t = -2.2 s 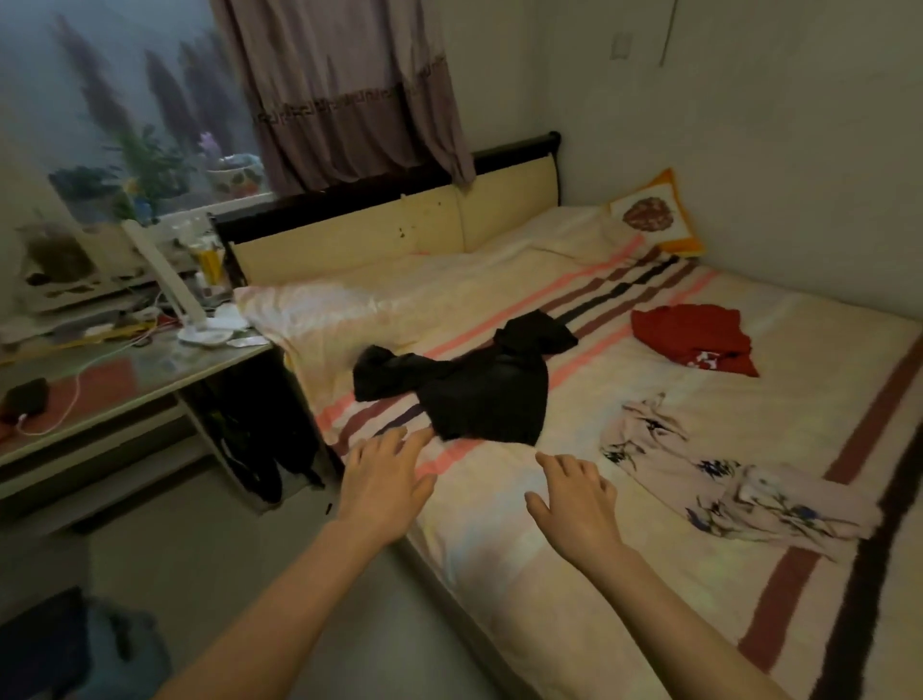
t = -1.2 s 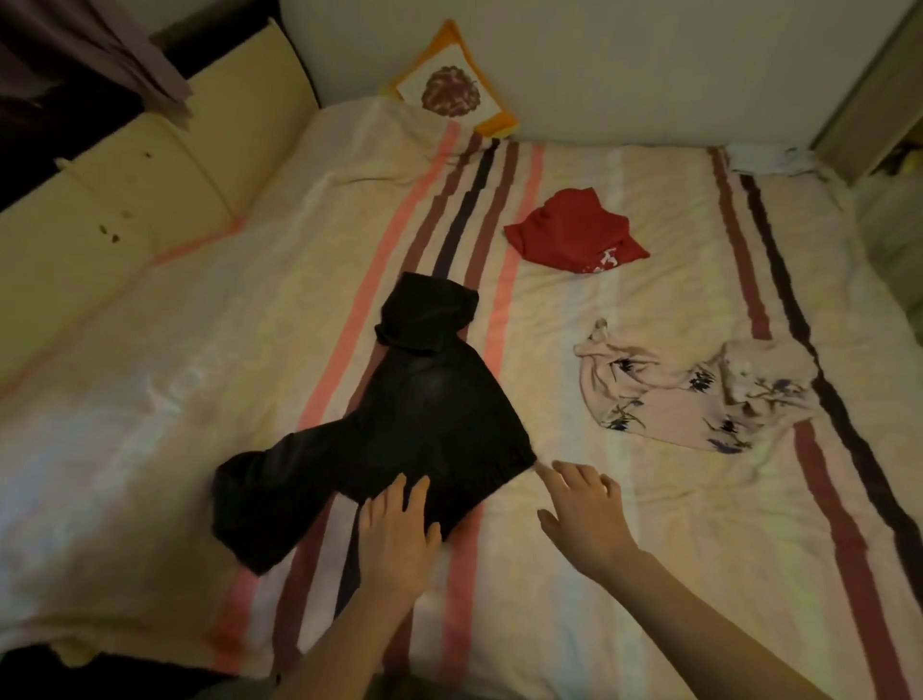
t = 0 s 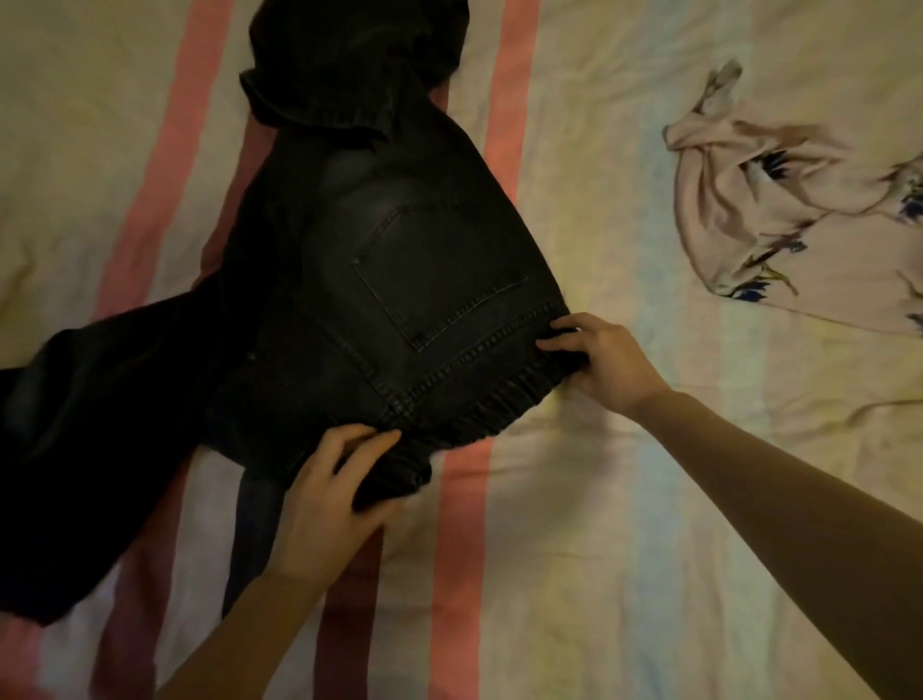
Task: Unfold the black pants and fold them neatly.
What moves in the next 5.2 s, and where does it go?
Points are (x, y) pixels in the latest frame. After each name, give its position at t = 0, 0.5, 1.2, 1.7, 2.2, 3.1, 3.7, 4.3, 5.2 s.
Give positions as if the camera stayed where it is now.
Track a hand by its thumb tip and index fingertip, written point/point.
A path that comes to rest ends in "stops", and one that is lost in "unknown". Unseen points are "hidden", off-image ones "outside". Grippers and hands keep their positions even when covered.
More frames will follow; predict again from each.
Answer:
black pants: (339, 289) (333, 238) hidden hidden hidden hidden hidden hidden hidden
left hand: (408, 488)/(396, 430) (237, 373)/(235, 344) unknown
right hand: (571, 381)/(543, 347) (582, 312)/(570, 276) unknown

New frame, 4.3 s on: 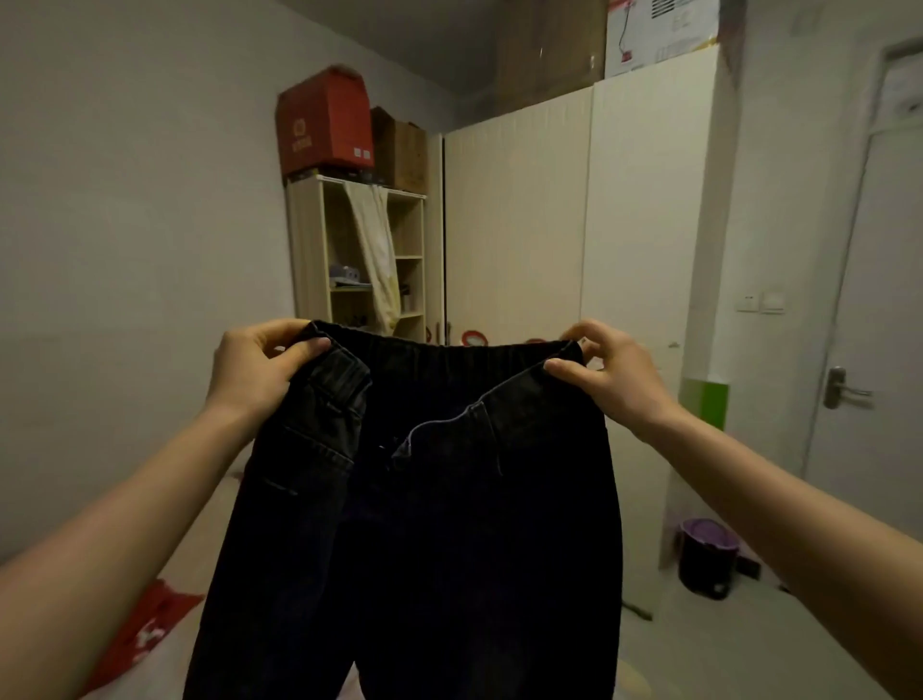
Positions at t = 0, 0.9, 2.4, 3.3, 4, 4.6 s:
black pants: (425, 548) (657, 409) (547, 367) (430, 358) (346, 392) (276, 470)
left hand: (328, 341)/(332, 332) (599, 313)/(600, 306) (505, 331)/(502, 329) (401, 322)/(398, 320) (310, 376)/(307, 371) (234, 479)/(226, 484)
right hand: (543, 360)/(555, 348) (716, 317)/(725, 313) (538, 323)/(541, 320) (408, 313)/(407, 311) (303, 358)/(300, 356) (232, 451)/(230, 451)

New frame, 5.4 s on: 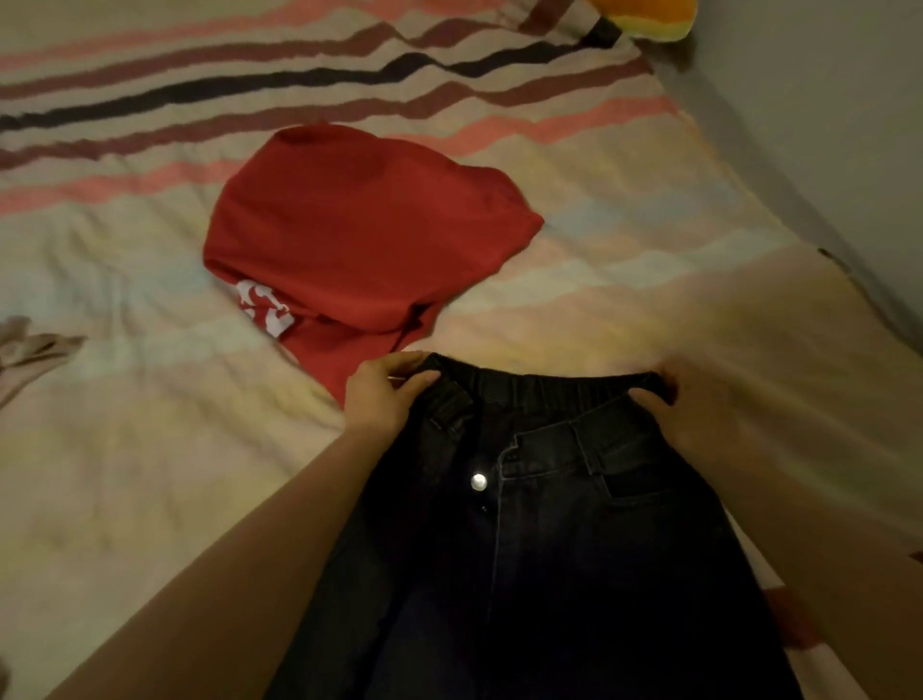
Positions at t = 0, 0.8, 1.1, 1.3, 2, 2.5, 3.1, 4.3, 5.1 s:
black pants: (526, 577) outside outside outside outside outside outside outside (354, 699)
left hand: (435, 372)/(422, 352) outside outside outside outside outside outside outside (293, 572)/(285, 497)
right hand: (632, 386)/(646, 390) outside outside outside outside outside (20, 636)/(1, 648) (81, 585)/(108, 545) (449, 427)/(460, 370)

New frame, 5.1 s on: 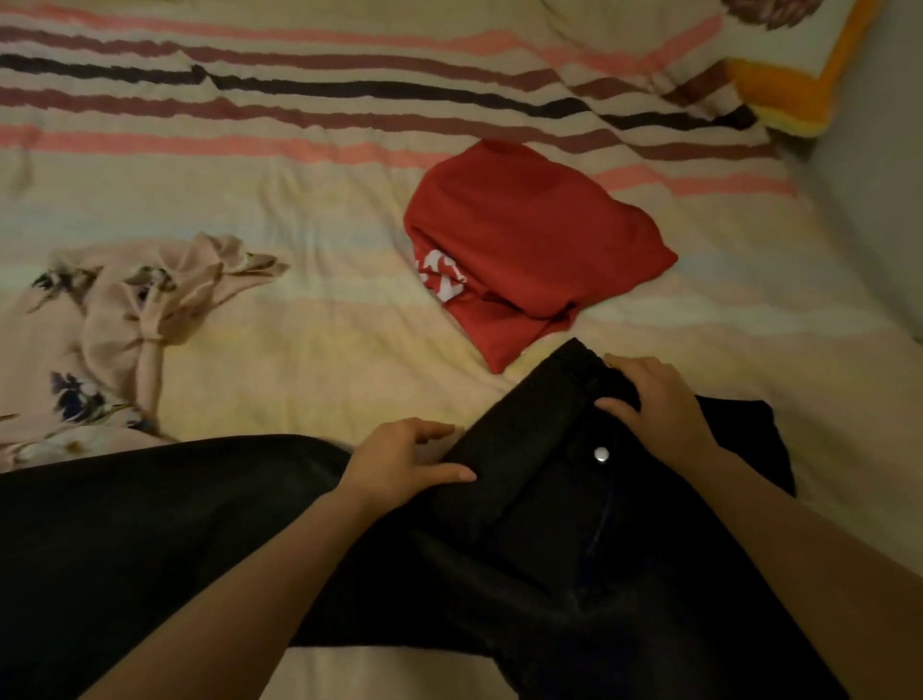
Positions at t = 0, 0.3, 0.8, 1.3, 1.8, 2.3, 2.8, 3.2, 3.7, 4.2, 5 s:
black pants: (498, 592) (561, 588) (627, 579) (745, 587) (751, 572) (758, 584) (769, 600) (769, 601) (733, 646) outside outside
left hand: (476, 476)/(455, 424) (550, 448)/(528, 378) (601, 408)/(590, 386) (751, 402)/(760, 379) (764, 394)/(769, 371) (798, 392)/(791, 366) (831, 483)/(826, 394) outside/(734, 598) outside outside outside
right hand: (595, 401)/(608, 358) (686, 443)/(718, 389) (829, 476)/(853, 467) outside outside outside outside outside outside outside outside

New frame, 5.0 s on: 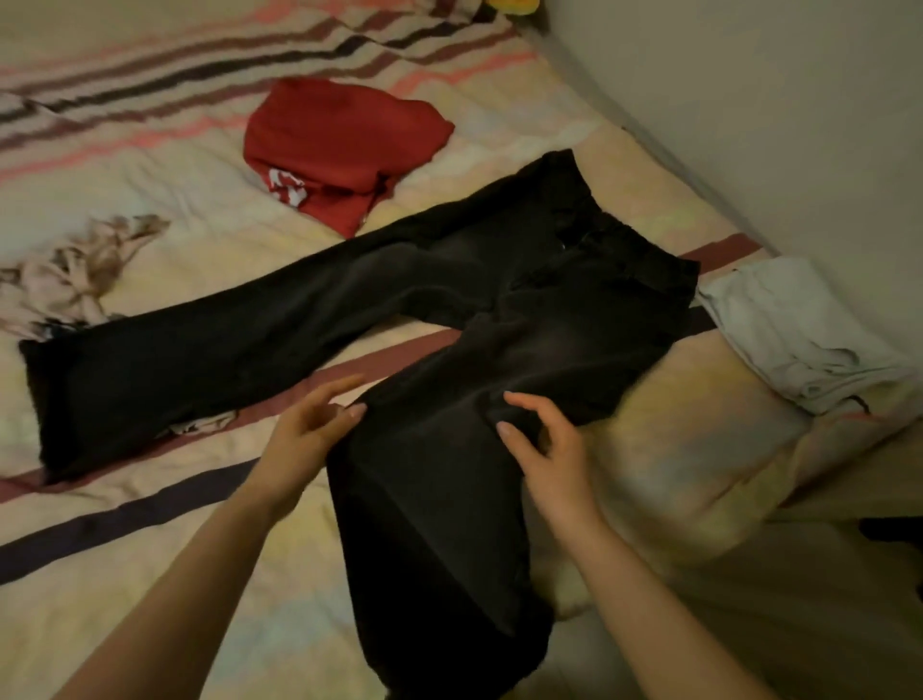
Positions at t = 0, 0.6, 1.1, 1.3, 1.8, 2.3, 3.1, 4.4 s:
black pants: (483, 325) (464, 336) (449, 341) (439, 347) (388, 382) (338, 408) (287, 444) (285, 441)
left hand: (362, 404)/(373, 378) (351, 519)/(362, 500) (294, 509)/(285, 446) (293, 530)/(267, 462) (175, 524)/(168, 465) (111, 573)/(128, 537) (35, 545)/(52, 513) (50, 573)/(60, 542)
right hand: (497, 423)/(499, 396) (410, 565)/(437, 506) (376, 473)/(384, 431) (386, 469)/(386, 435) (322, 501)/(359, 460) (272, 542)/(274, 508) (186, 619)/(212, 568) (64, 673)/(83, 617)

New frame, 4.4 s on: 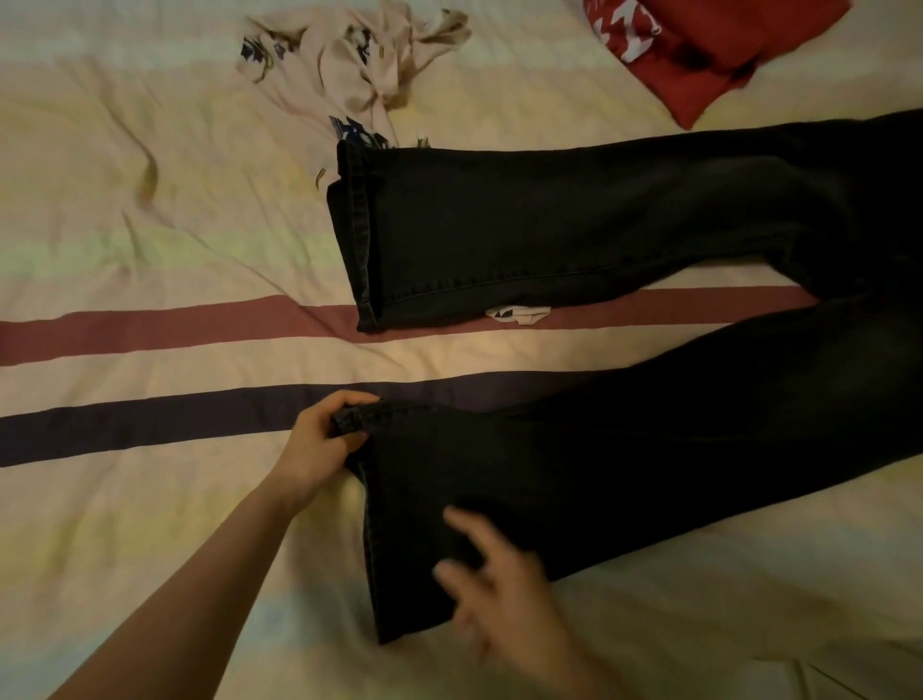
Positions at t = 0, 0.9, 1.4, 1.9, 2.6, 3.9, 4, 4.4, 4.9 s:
black pants: (707, 382) (768, 336) (785, 312) (749, 304) (595, 208) (523, 188) (523, 191) (521, 209) (512, 217)
left hand: (363, 432)/(383, 404) (372, 370)/(373, 349) (364, 382)/(359, 370) (359, 367)/(346, 353) (358, 213)/(336, 197) (329, 164)/(336, 153) (319, 163)/(316, 151) (326, 187)/(323, 189) (343, 258)/(349, 242)
right hand: (440, 560)/(443, 503) (578, 356)/(575, 342) (665, 353)/(675, 343) (633, 327)/(637, 307) (428, 214)/(416, 158) (338, 136)/(343, 128) (346, 141)/(346, 135) (348, 190)/(358, 185) (344, 230)/(346, 213)

